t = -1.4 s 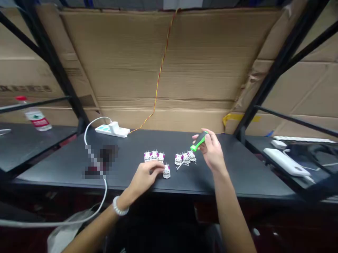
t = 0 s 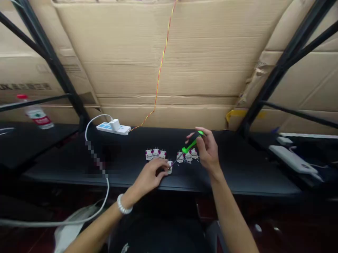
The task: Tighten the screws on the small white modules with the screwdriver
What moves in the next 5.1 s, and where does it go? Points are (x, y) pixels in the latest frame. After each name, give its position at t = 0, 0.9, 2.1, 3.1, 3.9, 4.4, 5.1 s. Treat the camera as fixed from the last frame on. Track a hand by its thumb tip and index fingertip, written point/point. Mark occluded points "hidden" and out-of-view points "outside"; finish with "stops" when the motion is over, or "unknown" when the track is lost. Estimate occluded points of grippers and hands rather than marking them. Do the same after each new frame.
green and black screwdriver: (187, 148) (183, 151) (180, 154) (173, 151) (169, 153) (169, 148) (173, 150)
right hand: (197, 137)/(195, 130) (190, 145)/(189, 136) (183, 151)/(179, 138) (170, 148)/(170, 134) (170, 150)/(165, 137) (169, 144)/(164, 130) (173, 144)/(171, 132)

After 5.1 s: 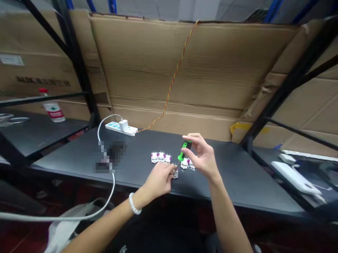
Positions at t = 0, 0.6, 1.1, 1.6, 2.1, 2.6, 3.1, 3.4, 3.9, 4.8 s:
green and black screwdriver: (182, 155) (185, 155) (187, 155) (192, 155) (196, 155) (195, 158) (195, 160) stops
left hand: (169, 176)/(176, 174) (172, 173)/(175, 177) (172, 173)/(176, 178) (173, 174)/(176, 178) (176, 175)/(178, 178) stops
right hand: (182, 149)/(182, 138) (191, 150)/(188, 135) (190, 153)/(189, 136) (198, 153)/(197, 134) (203, 154)/(202, 135) (203, 157)/(202, 139) (201, 158)/(201, 140) (200, 159)/(201, 143) (200, 160)/(201, 144) (199, 162)/(197, 145)

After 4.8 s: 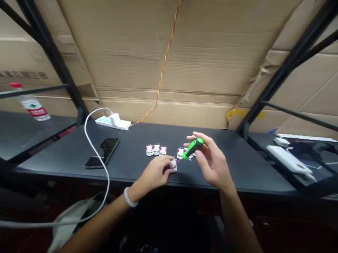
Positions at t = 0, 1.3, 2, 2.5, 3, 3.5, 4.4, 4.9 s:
green and black screwdriver: (189, 153) (174, 149) (174, 148) (177, 149) stops
right hand: (193, 152)/(191, 135) (174, 144)/(167, 129) (172, 144)/(169, 130) (176, 144)/(170, 129) (174, 146)/(170, 129) (178, 144)/(172, 128) stops

